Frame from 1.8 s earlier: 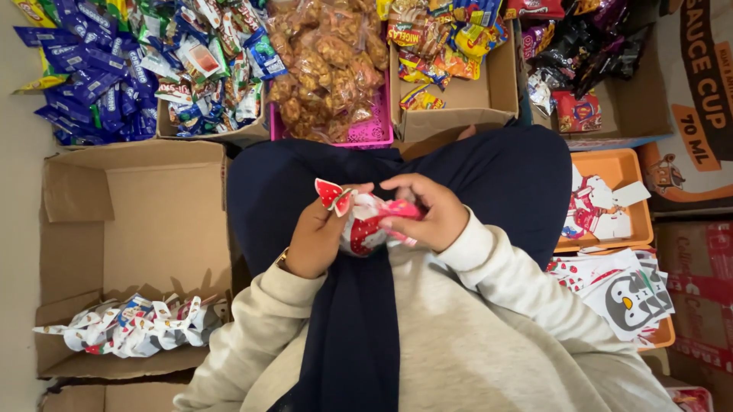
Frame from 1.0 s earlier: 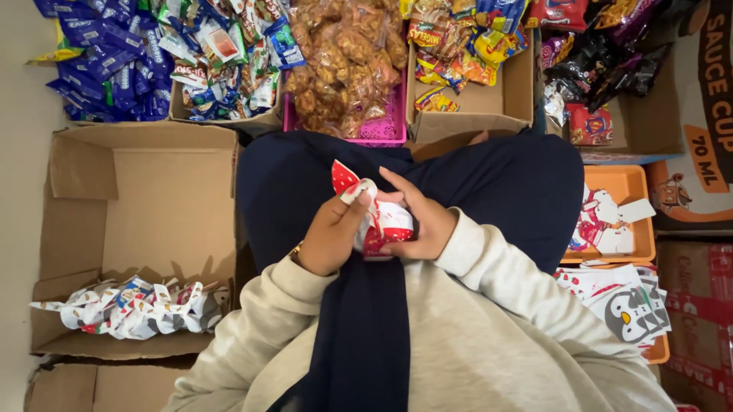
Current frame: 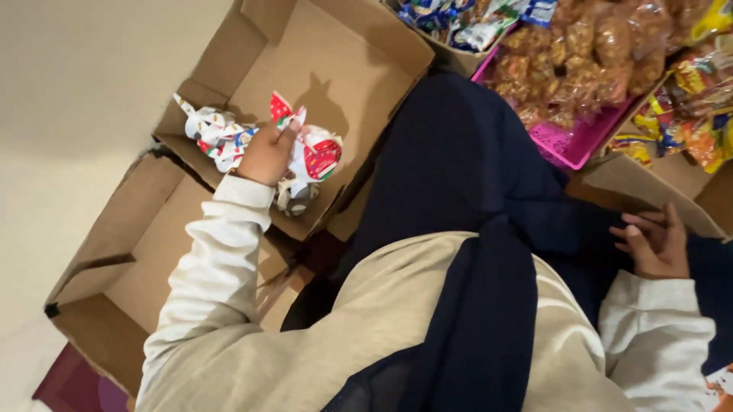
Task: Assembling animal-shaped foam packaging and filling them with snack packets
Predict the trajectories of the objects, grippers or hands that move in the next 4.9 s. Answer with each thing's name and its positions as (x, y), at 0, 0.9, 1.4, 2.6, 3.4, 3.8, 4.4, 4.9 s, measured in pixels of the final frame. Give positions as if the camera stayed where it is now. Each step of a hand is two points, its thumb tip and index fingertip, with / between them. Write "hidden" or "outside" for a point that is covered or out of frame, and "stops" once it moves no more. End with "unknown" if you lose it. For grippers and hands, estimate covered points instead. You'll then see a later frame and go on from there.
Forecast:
red and white tied treat bag: (313, 154) (322, 193) (323, 198) hidden hidden hidden hidden hidden
white penguin treat bag with long ears: outside outside outside outside outside outside outside (695, 252)
left hand: (296, 126)/(299, 139) (321, 206)/(317, 187) (318, 183)/(311, 177) (414, 109)/(390, 117) (409, 102)/(384, 103) (421, 115)/(398, 115) (617, 206)/(609, 250) (612, 289)/(656, 246)
right hand: (634, 232)/(668, 201) (634, 228)/(665, 201) (652, 229)/(687, 201) outside outside outside (657, 322)/(651, 301) (622, 270)/(619, 251)

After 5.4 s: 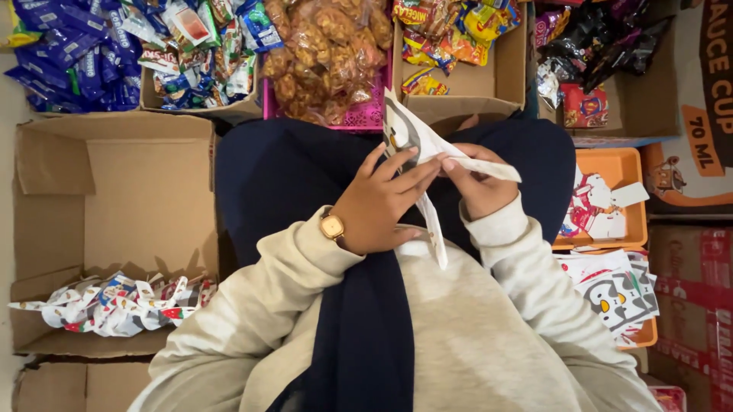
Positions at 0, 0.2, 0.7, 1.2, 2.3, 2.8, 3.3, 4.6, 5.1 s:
white penguin treat bag with long ears: (412, 143) (412, 144) (436, 180) (441, 175) (412, 197) (413, 195) (408, 185) (402, 184) (391, 189)
left hand: (412, 232)/(435, 173) (417, 228)/(428, 171) (423, 207)/(437, 173) (421, 193)/(415, 158) (380, 183)/(392, 175) (371, 196)/(376, 178) (375, 178)/(380, 171) (368, 173)/(362, 178) (362, 170)/(373, 166)
right hand: (447, 163)/(452, 148) (441, 168)/(453, 150) (433, 170)/(441, 158) (437, 171)/(439, 168) (425, 186)/(425, 180) (441, 181)/(448, 176) (432, 183)/(422, 179) (422, 179)/(415, 175) (417, 216)/(390, 205)

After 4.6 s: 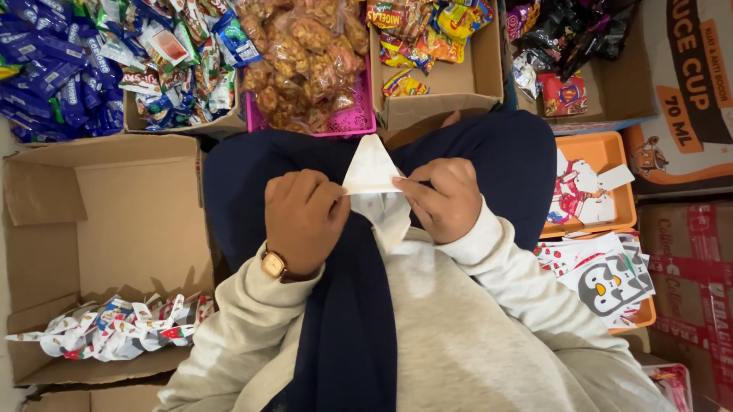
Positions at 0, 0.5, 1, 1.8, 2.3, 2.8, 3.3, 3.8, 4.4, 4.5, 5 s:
white penguin treat bag with long ears: (376, 195) (366, 200) (350, 202) (280, 189) (270, 190) (277, 212) (281, 213) (297, 229) (296, 229) (296, 229) (289, 224)
clear packet of brown snacks: hidden hidden hidden (326, 142) (328, 137) (312, 163) (290, 216) (298, 220) (289, 218) (295, 215) (293, 223)
left hand: (347, 183)/(342, 188) (340, 180)/(351, 175) (329, 196)/(344, 194) (254, 184)/(271, 156) (243, 181)/(261, 157) (252, 205)/(268, 171) (258, 227)/(279, 194) (272, 230)/(286, 199) (263, 229)/(280, 194) (271, 228)/(284, 195) (272, 226)/(283, 198)
right hand: (401, 185)/(394, 181) (398, 223)/(371, 214) (379, 236)/(369, 221) (321, 143)/(323, 136) (339, 135)/(334, 124) (337, 155)/(325, 157) (305, 224)/(293, 207) (315, 228)/(309, 229) (306, 215)/(294, 218) (304, 223)/(298, 224) (300, 232)/(308, 235)

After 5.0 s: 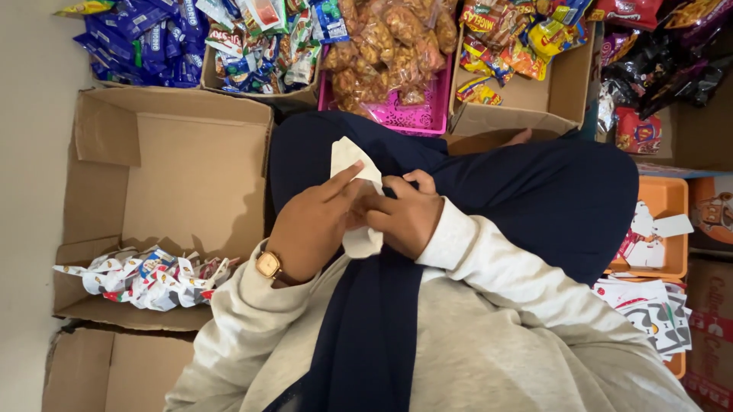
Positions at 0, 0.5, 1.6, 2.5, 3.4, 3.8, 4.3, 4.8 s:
white penguin treat bag with long ears: (360, 206) (360, 208) (361, 170) (361, 189) (355, 192) (352, 199) (350, 182) (350, 154)
small blue and green snack packet: hidden hidden hidden (356, 194) (343, 181) (342, 185) (340, 191) (340, 145)
left hand: (346, 205)/(363, 180) (339, 204)/(358, 175) (259, 93)/(254, 80) (342, 212)/(329, 200) (345, 178)/(346, 149) (329, 182)/(342, 171) (338, 170)/(328, 126) (228, 98)/(199, 84)
right hand: (366, 216)/(371, 221) (365, 214)/(357, 208) (375, 186)/(359, 170) (365, 207)/(365, 200) (362, 216)/(356, 206) (362, 212)/(356, 208) (365, 209)/(353, 194) (369, 169)/(355, 161)

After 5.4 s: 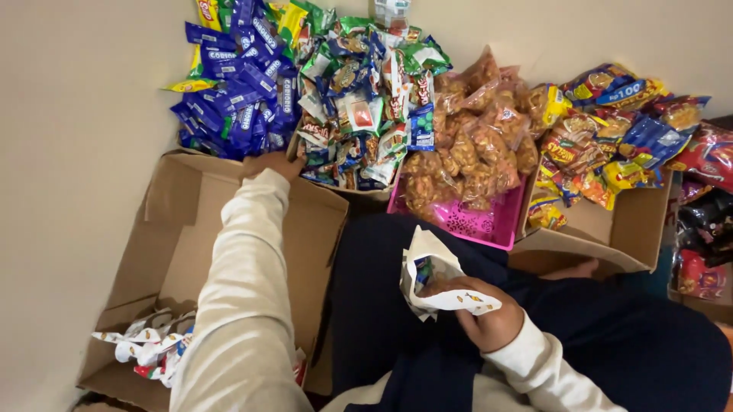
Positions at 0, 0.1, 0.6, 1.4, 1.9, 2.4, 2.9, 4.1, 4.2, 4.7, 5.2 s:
white penguin treat bag with long ears: (435, 277) (433, 276) (430, 277) (425, 333) (424, 365) (420, 355) (411, 341) (423, 348) (420, 342) (436, 384) (430, 367)
small blue and green snack packet: (423, 271) (421, 272) (420, 269) (409, 329) hidden hidden hidden hidden hidden hidden hidden
dark blue Goriorio cookie packet: hidden hidden hidden (359, 291) (414, 368) (409, 352) (405, 339) (420, 349) (416, 343) (421, 356) (427, 369)
left hand: (304, 157)/(280, 161) (303, 155)/(274, 148) (300, 159)/(286, 155) (348, 308)/(319, 251) (399, 370)/(432, 355) (416, 342)/(429, 335) (382, 313)/(383, 304) (401, 380)/(391, 297) (393, 361)/(394, 290) (422, 371)/(432, 342) (415, 350)/(408, 333)
right hand: (458, 309)/(439, 292) (456, 309)/(434, 292) (446, 314)/(432, 292) (435, 365)/(429, 342) (437, 380)/(426, 364) (442, 374)/(432, 363) (435, 385)/(424, 362) (462, 381)/(457, 387) (466, 392)/(457, 396) (446, 386)/(438, 392) (466, 407)/(464, 364)

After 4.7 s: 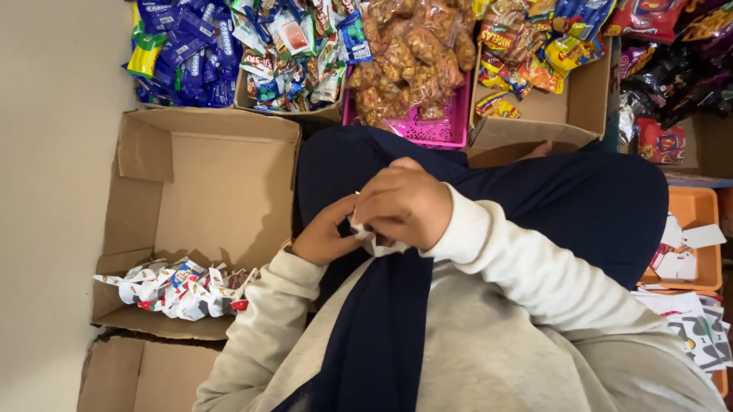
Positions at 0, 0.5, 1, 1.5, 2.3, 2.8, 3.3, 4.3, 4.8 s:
white penguin treat bag with long ears: (372, 236) (367, 227) (362, 221) (373, 209) (385, 223) (388, 226) (393, 228) (392, 219) (406, 219)
dark blue Goriorio cookie packet: (359, 220) (365, 229) (362, 225) (373, 208) hidden hidden hidden hidden hidden
left hand: (371, 241)/(375, 216) (364, 227)/(356, 215) (352, 210)/(350, 200) (401, 237)/(383, 195) (384, 221)/(370, 198) (358, 200)/(388, 198) (361, 201)/(389, 197) (385, 213)/(367, 180) (408, 220)/(399, 202)
right hand: (365, 220)/(357, 222) (387, 236)/(379, 201) (376, 224)/(387, 220) (395, 188)/(404, 183) (405, 191)/(404, 187) (405, 193)/(403, 183) (428, 168)/(425, 153) (410, 198)/(419, 160) (579, 157)/(658, 110)

